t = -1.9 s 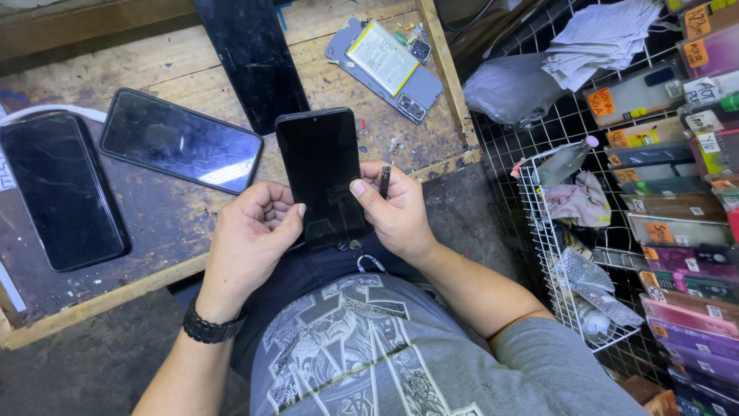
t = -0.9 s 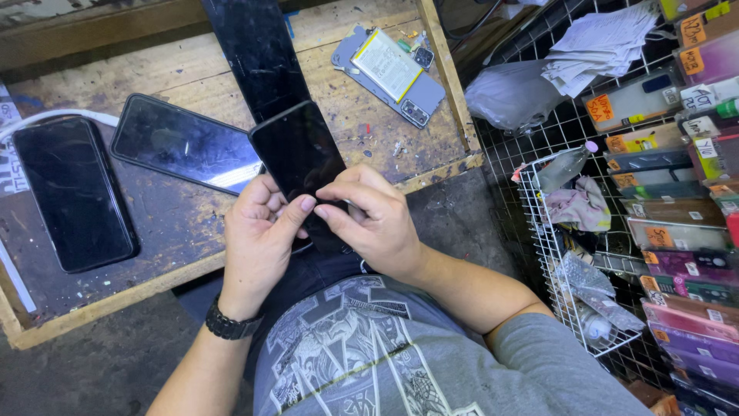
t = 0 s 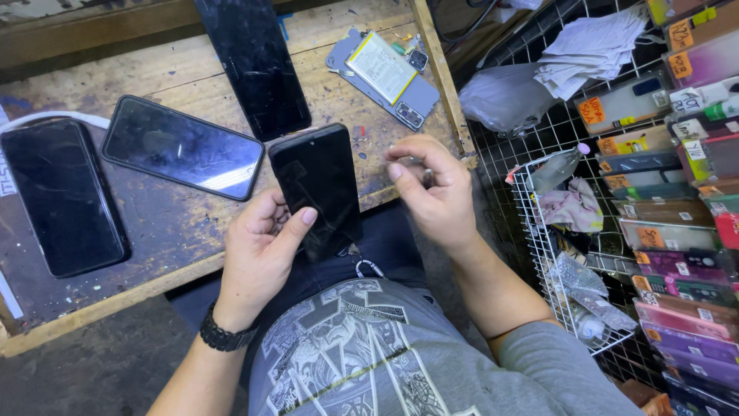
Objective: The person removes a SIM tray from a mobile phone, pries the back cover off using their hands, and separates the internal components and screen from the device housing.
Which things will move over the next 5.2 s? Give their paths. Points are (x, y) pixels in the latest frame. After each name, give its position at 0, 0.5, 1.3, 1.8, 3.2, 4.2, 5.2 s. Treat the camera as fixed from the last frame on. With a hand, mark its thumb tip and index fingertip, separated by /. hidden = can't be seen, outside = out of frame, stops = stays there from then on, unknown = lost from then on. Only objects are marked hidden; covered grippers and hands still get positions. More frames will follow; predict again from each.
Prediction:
black smartphone body with screen: (319, 188) (332, 226) (345, 241) stops
dark metal tweezers: hidden (392, 193) (394, 202) (388, 196) (373, 198) stops
left hand: (311, 213)/(313, 192) (318, 240)/(323, 234) (332, 253)/(344, 232) (326, 243)/(342, 234) (320, 215)/(318, 215) (316, 214)/(315, 210) (311, 208)/(316, 213)
right hand: (386, 161)/(385, 144) (365, 200)/(366, 183) (370, 211)/(370, 203) (363, 218)/(371, 200) (358, 213)/(346, 194) (357, 208)/(346, 189) (360, 206)/(350, 195)

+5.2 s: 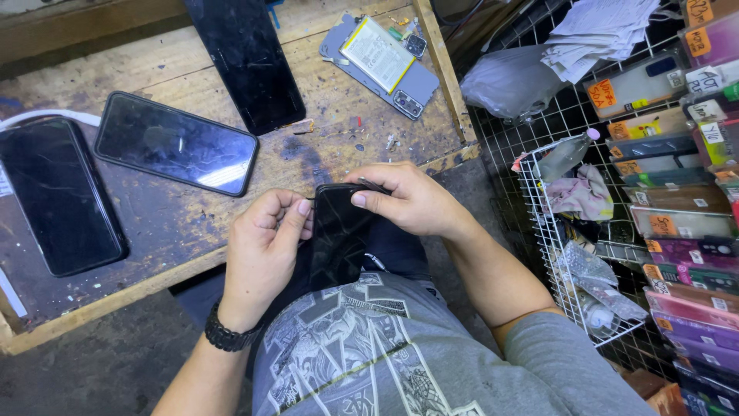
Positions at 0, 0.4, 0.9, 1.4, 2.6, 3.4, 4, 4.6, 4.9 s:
black smartphone body with screen: (339, 235) (346, 234) (345, 231) (369, 205) (337, 229) (338, 232) (343, 228) (345, 224) (335, 209)
small SIM tray: (309, 202) (313, 200) (310, 201) (297, 172) (288, 178) stops
dark metal tweezers: (373, 186) (380, 186) (382, 182) (422, 157) (398, 180) (390, 175) (395, 188) (399, 188) (412, 187)
left hand: (305, 202)/(310, 207) (301, 198)/(303, 207) (296, 202)/(296, 209) (281, 168)/(274, 178) (318, 220)/(350, 206) (324, 217)/(353, 212) (339, 231)/(353, 195) (344, 247)/(354, 212) (313, 231)/(305, 216)
right hand: (356, 199)/(345, 187) (365, 202)/(352, 185) (360, 195)/(349, 181) (402, 169)/(389, 160) (369, 187)/(374, 176) (361, 205)/(375, 177) (366, 199)/(360, 170) (371, 205)/(364, 188) (380, 194)/(379, 176)

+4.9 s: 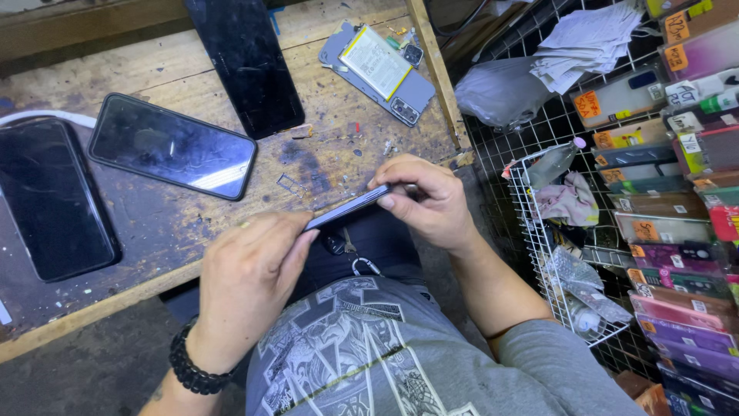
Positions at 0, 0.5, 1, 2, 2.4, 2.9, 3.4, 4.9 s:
black smartphone body with screen: (337, 213) (292, 166) (273, 155) (298, 170) (304, 180) (311, 184) (321, 191) (323, 209)
dark metal tweezers: (412, 192) (397, 215) (371, 210) (358, 179) (372, 170) (381, 168) (400, 170) (400, 193)
left hand: (315, 234)/(307, 219) (323, 201)/(231, 145) (319, 190)/(224, 136) (342, 217)/(252, 138) (343, 225)/(258, 150) (343, 225)/(262, 155) (333, 233)/(274, 162) (295, 232)/(313, 187)
right hand: (381, 199)/(380, 182) (359, 211)/(359, 188) (344, 226)/(331, 204) (342, 191)/(331, 122) (345, 174)/(330, 125) (355, 173)/(345, 137) (373, 172)/(354, 152) (383, 198)/(363, 180)

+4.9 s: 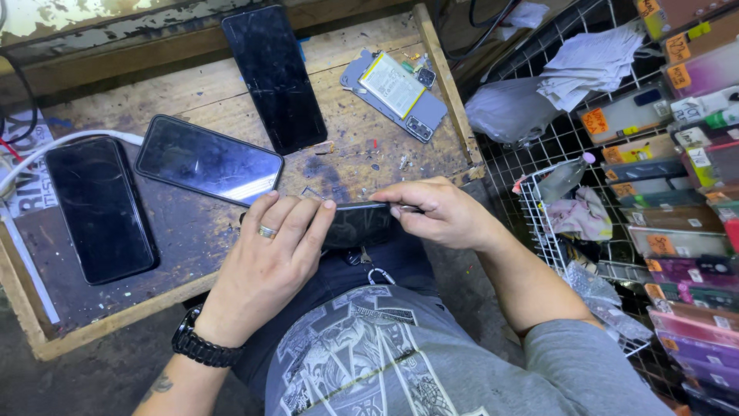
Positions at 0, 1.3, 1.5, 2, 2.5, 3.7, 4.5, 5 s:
black smartphone body with screen: (337, 223) (326, 237) (338, 228) (346, 177) (345, 180) (340, 184) (326, 180) (325, 171)
dark gray phone back cover: hidden hidden hidden (372, 158) (372, 163) (373, 168) (357, 175) (352, 169)
dark metal tweezers: (409, 208) (376, 219) (384, 203) (409, 157) (405, 163) (395, 162) (387, 168) (384, 163)
left hand: (311, 245)/(328, 202) (319, 264)/(339, 221) (323, 264)/(324, 206) (364, 221)/(339, 139) (361, 226)/(338, 144) (354, 229)/(333, 135) (346, 222)/(320, 125) (340, 218)/(313, 121)
right hand: (393, 213)/(374, 196) (385, 234)/(339, 222) (368, 199)/(338, 191) (394, 197)/(368, 101) (384, 210)/(358, 118) (377, 212)/(354, 120) (363, 215)/(344, 122) (364, 203)/(337, 111)

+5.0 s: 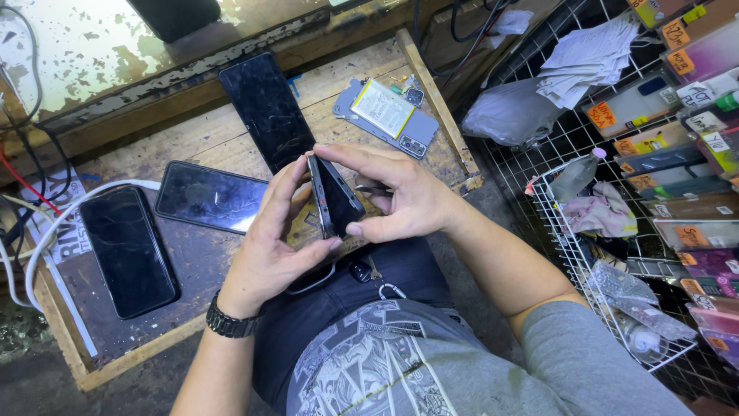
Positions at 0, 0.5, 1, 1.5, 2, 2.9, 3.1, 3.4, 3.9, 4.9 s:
black smartphone body with screen: (318, 202) (297, 186) (292, 180) (300, 187) (328, 199) (312, 188) (311, 188) (302, 188) (295, 195) (291, 203)
dark gray phone back cover: (343, 199) (315, 179) (312, 175) (320, 179) (354, 193) (323, 189) (317, 188) (307, 186) (303, 191) (309, 199)
dark metal tweezers: (373, 190) (348, 167) (343, 157) (351, 162) (379, 199) (383, 233) (378, 239) (367, 252) (366, 261) (366, 260)
left hand: (337, 245)/(302, 157) (323, 232)/(284, 142) (317, 226)/(278, 138) (324, 233)/(286, 145) (338, 238)/(307, 159) (311, 228)/(283, 187) (311, 226)/(275, 169) (318, 228)/(280, 171) (328, 237)/(279, 177) (325, 242)/(272, 182)
right hand: (357, 229)/(323, 146) (330, 217)/(295, 124) (318, 206)/(292, 118) (333, 210)/(296, 126) (368, 213)/(340, 153) (363, 230)/(352, 205) (361, 235)/(348, 208) (355, 238)/(341, 215) (348, 243)/(327, 211) (353, 234)/(341, 211)

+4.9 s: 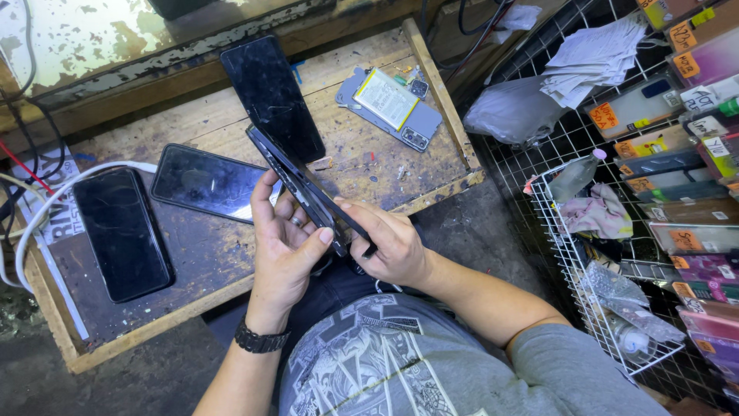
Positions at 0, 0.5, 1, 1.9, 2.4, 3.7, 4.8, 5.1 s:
black smartphone body with screen: (296, 191) (288, 193) (279, 195) (250, 217) (234, 225) (245, 233) stops
dark gray phone back cover: (314, 187) (318, 174) (320, 155) (387, 171) (389, 177) (373, 178) stops
dark metal tweezers: (369, 251) (376, 239) (385, 220) (445, 219) (447, 225) (381, 183) (383, 170) (387, 185)
left hand: (329, 231)/(276, 168) (322, 234)/(269, 171) (317, 244)/(261, 173) (254, 271)/(241, 192) (239, 278)/(222, 195) (256, 290)/(236, 209) stops
right hand: (357, 224)/(346, 200) (348, 216)/(348, 180) (353, 206)/(348, 170) (412, 205)/(417, 174) (420, 217)/(430, 185) (385, 188)/(387, 182) (387, 176)/(388, 169) (397, 188)/(387, 174)

